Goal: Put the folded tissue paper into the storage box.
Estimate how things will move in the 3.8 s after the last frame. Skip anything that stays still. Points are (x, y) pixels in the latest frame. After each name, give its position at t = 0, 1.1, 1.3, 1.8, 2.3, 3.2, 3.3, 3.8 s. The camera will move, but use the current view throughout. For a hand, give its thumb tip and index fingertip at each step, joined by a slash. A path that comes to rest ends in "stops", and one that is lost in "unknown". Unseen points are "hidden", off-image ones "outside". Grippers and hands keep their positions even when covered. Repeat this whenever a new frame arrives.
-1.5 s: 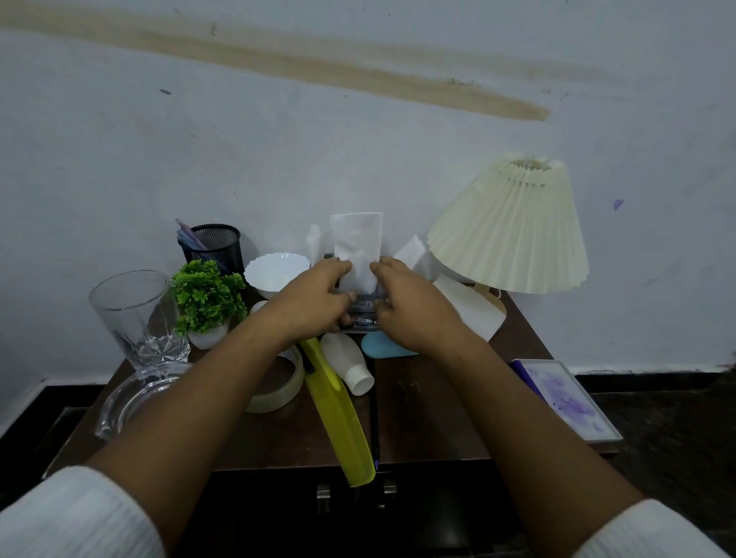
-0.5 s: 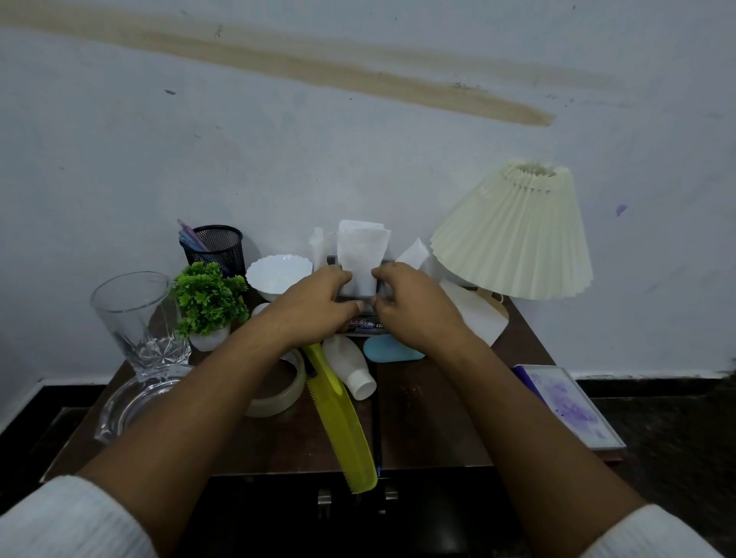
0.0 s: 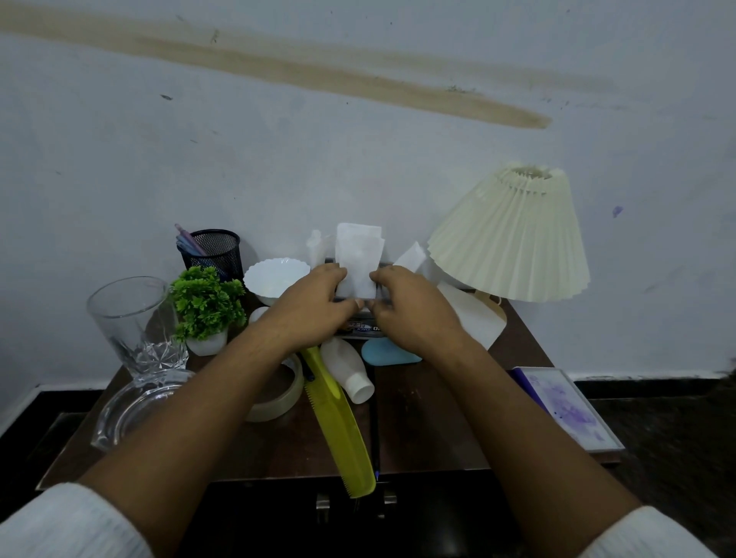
white tissue sheet: (475, 315) (475, 315) (475, 315) (470, 334) (465, 330) (462, 328) (464, 332) (377, 328)
left hand: (365, 298)/(358, 295) (420, 373)/(419, 344) (427, 375)/(429, 349) (441, 355)/(445, 338) (443, 361)/(447, 343) (437, 353)/(444, 339) (433, 350)/(442, 336) (383, 311)/(392, 321)
right hand: (376, 299)/(376, 284) (448, 349)/(442, 325) (477, 341)/(467, 323) (488, 345)/(486, 314) (476, 344)/(476, 319) (477, 327)/(470, 321) (471, 334)/(469, 329) (380, 370)/(375, 373)

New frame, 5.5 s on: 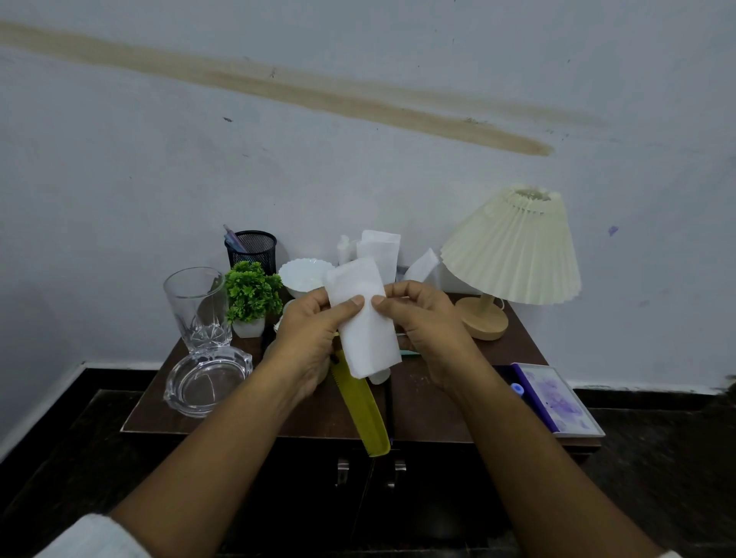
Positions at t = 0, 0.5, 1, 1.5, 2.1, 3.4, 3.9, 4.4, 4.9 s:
white tissue sheet: (363, 318) (368, 337) (358, 321) (370, 306) (351, 276) (383, 272) (383, 275) (380, 280) (379, 280)
left hand: (361, 301)/(363, 291) (366, 304)/(366, 297) (335, 280)/(339, 291) (345, 299)/(342, 286) (363, 297)/(361, 283) (368, 279)/(363, 275) (371, 283)/(365, 278) (369, 279)/(362, 283) (361, 273)/(357, 268)
right hand: (378, 299)/(379, 300) (374, 324)/(372, 325) (399, 321)/(396, 323) (404, 312)/(403, 301) (385, 300)/(394, 287) (391, 284)/(394, 289) (389, 281)/(392, 282) (393, 280)/(402, 289) (403, 277)/(403, 274)

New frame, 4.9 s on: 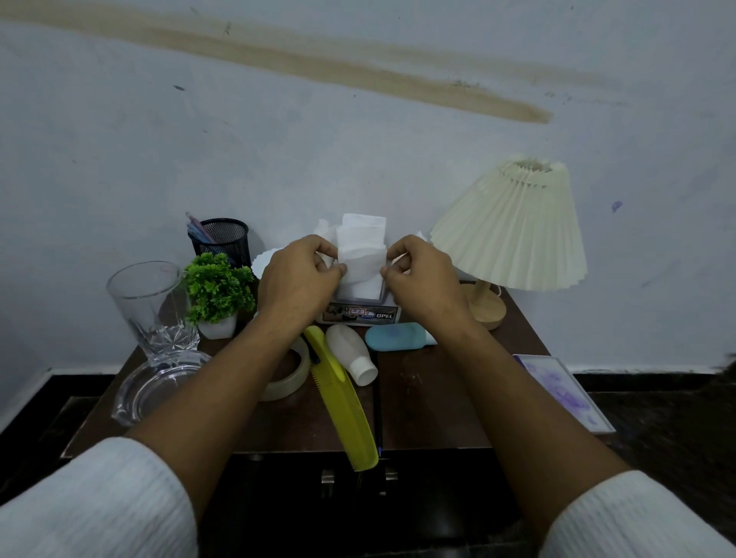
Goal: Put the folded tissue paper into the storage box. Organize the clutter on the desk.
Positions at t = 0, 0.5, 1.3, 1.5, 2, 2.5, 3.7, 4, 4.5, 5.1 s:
white tissue sheet: (362, 269) (374, 253) stops
grey storage box: (361, 308) (361, 308) (371, 286) stops
purple ink pad with lid: (563, 394) (563, 394) (563, 394) (563, 394) (563, 394) (563, 394) (530, 393) (526, 395) (493, 380) (531, 383)
small blue stamp: hidden hidden hidden hidden hidden hidden (512, 369) (467, 355) (468, 382) (504, 393)
left hand: (341, 262)/(336, 257) (328, 289)/(321, 286) (349, 281)/(333, 264) (353, 277)/(337, 261) (352, 264)/(346, 258) (381, 273)/(374, 263) (525, 373)/(516, 362) (477, 362)/(468, 358) (477, 389)/(468, 378) (511, 400)/(501, 383)
right hand: (388, 265)/(389, 261) (405, 302)/(406, 298) (397, 290)/(401, 265) (391, 292)/(394, 268) (396, 286)/(400, 265) (419, 311)/(416, 289) (608, 402)/(602, 406) (573, 346)/(566, 371) (482, 408)/(508, 372) (530, 398)/(554, 375)

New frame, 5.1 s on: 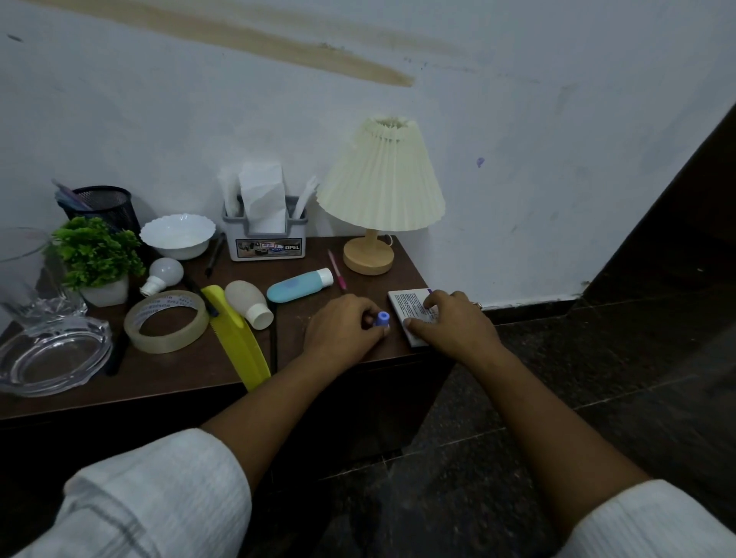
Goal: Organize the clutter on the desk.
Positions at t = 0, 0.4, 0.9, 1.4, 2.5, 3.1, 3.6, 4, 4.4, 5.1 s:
purple ink pad with lid: (413, 313) (413, 331) (425, 316) stops
light blue squeeze bottle: (298, 285) (298, 285) (289, 288) (292, 259) (309, 257) (310, 258) (304, 259) stops
beige squeeze bottle: (248, 304) (248, 304) (258, 309) (268, 300) (256, 264) (259, 266) (255, 266) stops
left hand: (387, 322)/(381, 312) (353, 306)/(349, 290) (244, 304)/(265, 284) (255, 301)/(271, 280) (249, 268)/(246, 253) (262, 267)/(256, 257) (270, 278)/(245, 261) (242, 287)/(225, 256) (167, 307)/(157, 302) outside
right hand: (403, 320)/(426, 301) (387, 274)/(386, 276) (308, 299)/(298, 272) (301, 269)/(305, 262) (311, 269)/(321, 258) (313, 271)/(323, 261) (315, 281)/(321, 267) (311, 300)/(328, 273) (257, 341)/(264, 325) (109, 338)/(118, 316)

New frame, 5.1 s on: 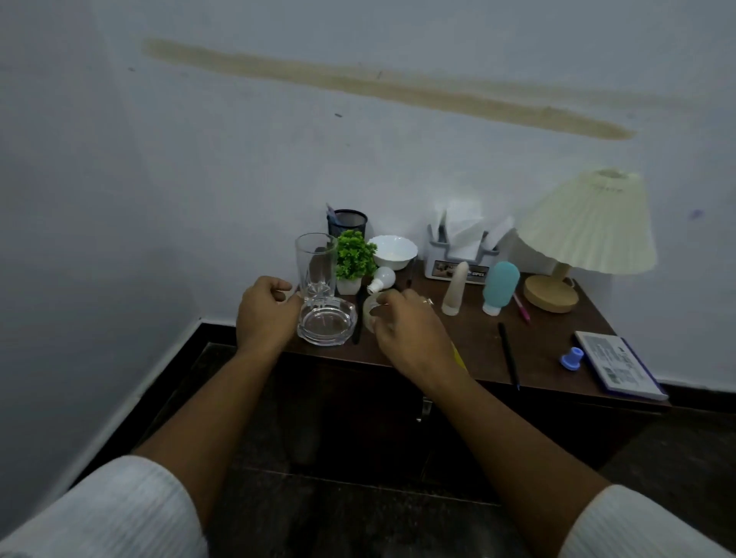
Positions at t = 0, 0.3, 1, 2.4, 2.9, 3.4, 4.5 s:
clear glass mug: (316, 266) (316, 265) (308, 248) (324, 295) stops
small potted green plant: (353, 259) (353, 259) (353, 259) (352, 253) (349, 242) (386, 219) (396, 234)
left hand: (301, 290)/(291, 285) (297, 289)/(286, 254) (290, 270)/(290, 233) (316, 226)/(319, 250) (330, 202)/(339, 240) (377, 168)/(376, 207) (298, 239)/(307, 264)
right hand: (374, 316)/(376, 302) (325, 291)/(329, 271) (311, 279)/(318, 240) (348, 274)/(365, 236) (342, 253)/(355, 232) (393, 218)/(396, 207) (362, 299)/(364, 277)

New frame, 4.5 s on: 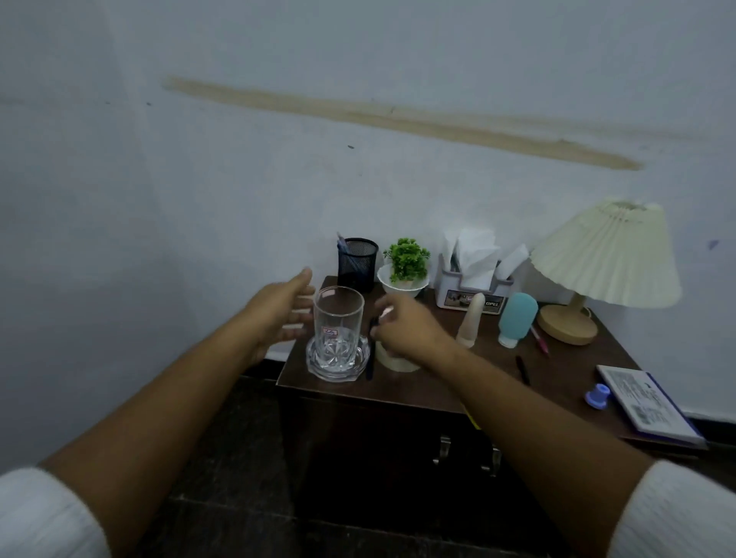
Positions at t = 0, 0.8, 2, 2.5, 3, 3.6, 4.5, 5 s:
clear glass mug: (337, 328) (338, 312) (339, 306) stops
glass ashtray: (338, 361) (335, 344) (340, 336) stops
dark blue pen: (371, 350) (371, 350) (368, 352) (419, 342) (444, 361) (404, 251) (350, 242) (351, 248)
black pencil: (523, 370) (523, 370) (523, 370) (523, 370) (511, 368) (470, 281) (369, 252) (369, 252)
left hand: (311, 271)/(320, 296) (313, 328)/(318, 329) (356, 350)/(363, 359) (428, 341)/(430, 357) (449, 361)/(450, 337) (409, 247)/(411, 243) (349, 224)/(341, 217) (348, 213)/(349, 203)
right hand: (376, 332)/(378, 308) (347, 366)/(345, 342) (374, 372)/(385, 370) (459, 371)/(462, 369) (515, 386)/(521, 383) (463, 277)/(460, 280) (388, 230)/(381, 224) (418, 254)/(408, 249)

